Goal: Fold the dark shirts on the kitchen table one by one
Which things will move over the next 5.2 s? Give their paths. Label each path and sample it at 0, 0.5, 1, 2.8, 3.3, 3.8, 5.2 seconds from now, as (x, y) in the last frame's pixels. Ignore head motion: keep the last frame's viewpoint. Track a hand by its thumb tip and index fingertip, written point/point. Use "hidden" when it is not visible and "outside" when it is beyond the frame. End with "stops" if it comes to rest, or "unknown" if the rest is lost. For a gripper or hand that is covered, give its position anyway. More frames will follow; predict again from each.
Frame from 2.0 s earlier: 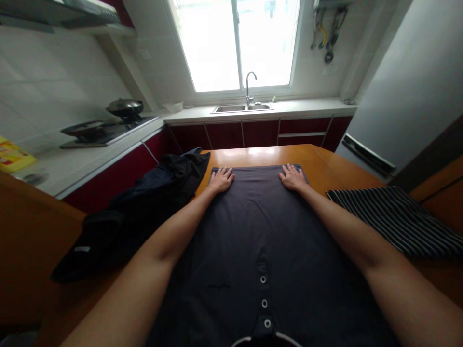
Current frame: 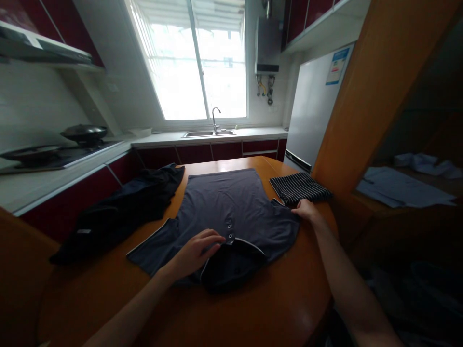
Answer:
dark grey polo shirt with white trim: (226, 214) (227, 215) (225, 218) (223, 226) stops
left hand: (219, 245)/(227, 243) (208, 264)/(213, 256) (144, 281)/(165, 267) (212, 234)/(215, 223) (212, 235)/(215, 224) unknown

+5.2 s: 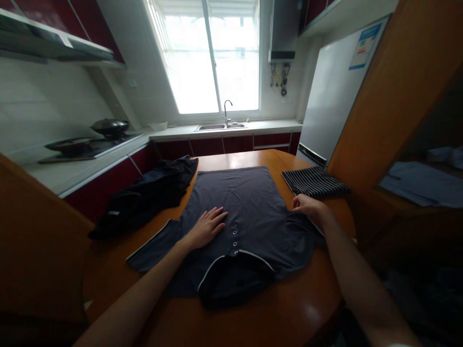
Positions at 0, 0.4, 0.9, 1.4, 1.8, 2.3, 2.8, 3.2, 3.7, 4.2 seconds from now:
dark grey polo shirt with white trim: (234, 217) (234, 216) (235, 215) (235, 216) (235, 218) (237, 223) (238, 223) (238, 226) (236, 219) (236, 216)
right hand: (291, 213)/(294, 210) (296, 210)/(297, 208) (265, 207)/(275, 196) (256, 212)/(261, 201) (238, 205)/(239, 195) (242, 185)/(243, 179) (244, 173)/(246, 168) (254, 170)/(257, 166) (238, 190)/(238, 182) (243, 214)/(246, 203)

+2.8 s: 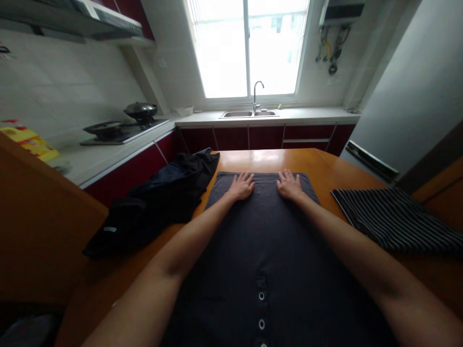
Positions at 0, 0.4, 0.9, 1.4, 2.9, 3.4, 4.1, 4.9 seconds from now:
dark grey polo shirt with white trim: (262, 251) (262, 253) (262, 254) (264, 255) (268, 278) (270, 293) (270, 305) (273, 308)
left hand: (253, 184)/(252, 176) (236, 177)/(233, 171) (264, 218)/(263, 204) (240, 256)/(238, 235) outside outside outside outside
right hand: (277, 183)/(279, 175) (290, 178)/(294, 172) (270, 212)/(269, 197) (275, 256)/(280, 234) outside outside outside outside

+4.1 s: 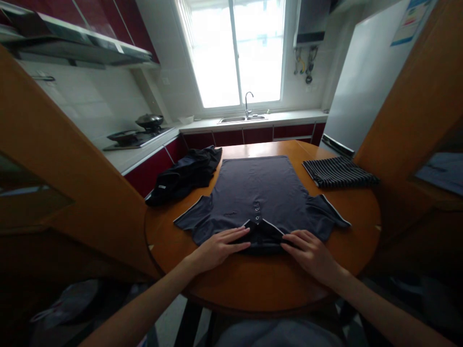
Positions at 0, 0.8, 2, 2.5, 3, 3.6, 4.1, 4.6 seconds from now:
left hand: (231, 246)/(252, 245) (255, 280)/(267, 257) (237, 270)/(246, 243) (200, 241)/(202, 244) (209, 246)/(214, 240) (218, 242)/(225, 240) (218, 247)/(221, 226) (217, 247)/(218, 227)
right hand: (291, 249)/(280, 249) (276, 269)/(265, 252) (270, 258)/(266, 232) (266, 259)/(263, 265) (269, 259)/(266, 268) (272, 256)/(268, 261) (272, 254)/(270, 229) (273, 251)/(270, 230)

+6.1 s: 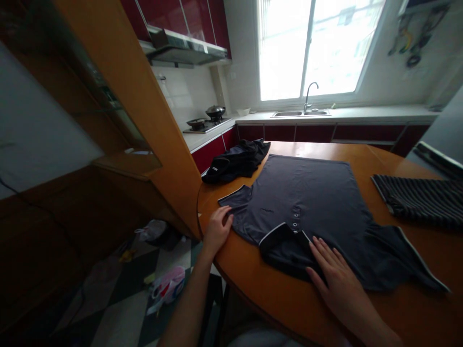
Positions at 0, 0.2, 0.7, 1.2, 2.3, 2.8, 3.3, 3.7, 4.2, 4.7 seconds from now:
left hand: (231, 214)/(233, 208) (222, 203)/(218, 200) (225, 195)/(225, 194) (247, 179)/(249, 180) (257, 196)/(263, 192) (242, 227)/(249, 215) (234, 227)/(238, 231) (255, 190)/(258, 190) (248, 186)/(251, 187) (247, 187)/(253, 184)
right hand: (309, 266)/(306, 242) (309, 265)/(307, 242) (294, 214)/(288, 209) (263, 198)/(262, 190) (269, 200)/(264, 195) (268, 195)/(261, 190) (264, 200)/(259, 194) stops

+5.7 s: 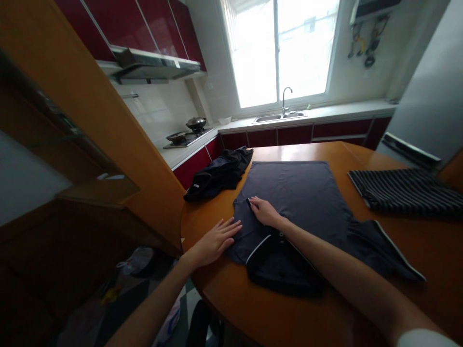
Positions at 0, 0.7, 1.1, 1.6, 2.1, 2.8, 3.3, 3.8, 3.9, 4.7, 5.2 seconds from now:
dark grey polo shirt with white trim: (288, 207) (281, 203) (282, 201) (281, 202) (282, 202) (282, 200) stops
left hand: (235, 239)/(244, 225) (324, 231)/(337, 232) (346, 269)/(364, 256) (341, 224)/(348, 220) (339, 230)/(340, 213) (333, 229)/(339, 218) (328, 222)/(335, 209) (358, 284)/(370, 286) (362, 286)/(373, 288) (350, 229)/(359, 226) (342, 229)/(353, 220)
right hand: (252, 204)/(246, 200) (371, 211)/(364, 205) (396, 253)/(406, 253) (393, 231)/(390, 232) (355, 204)/(349, 206) (347, 205)/(346, 211) (345, 204)/(346, 211) (345, 204)/(347, 211) (345, 204)/(347, 211) (346, 204)/(348, 210) (354, 205)/(342, 200)

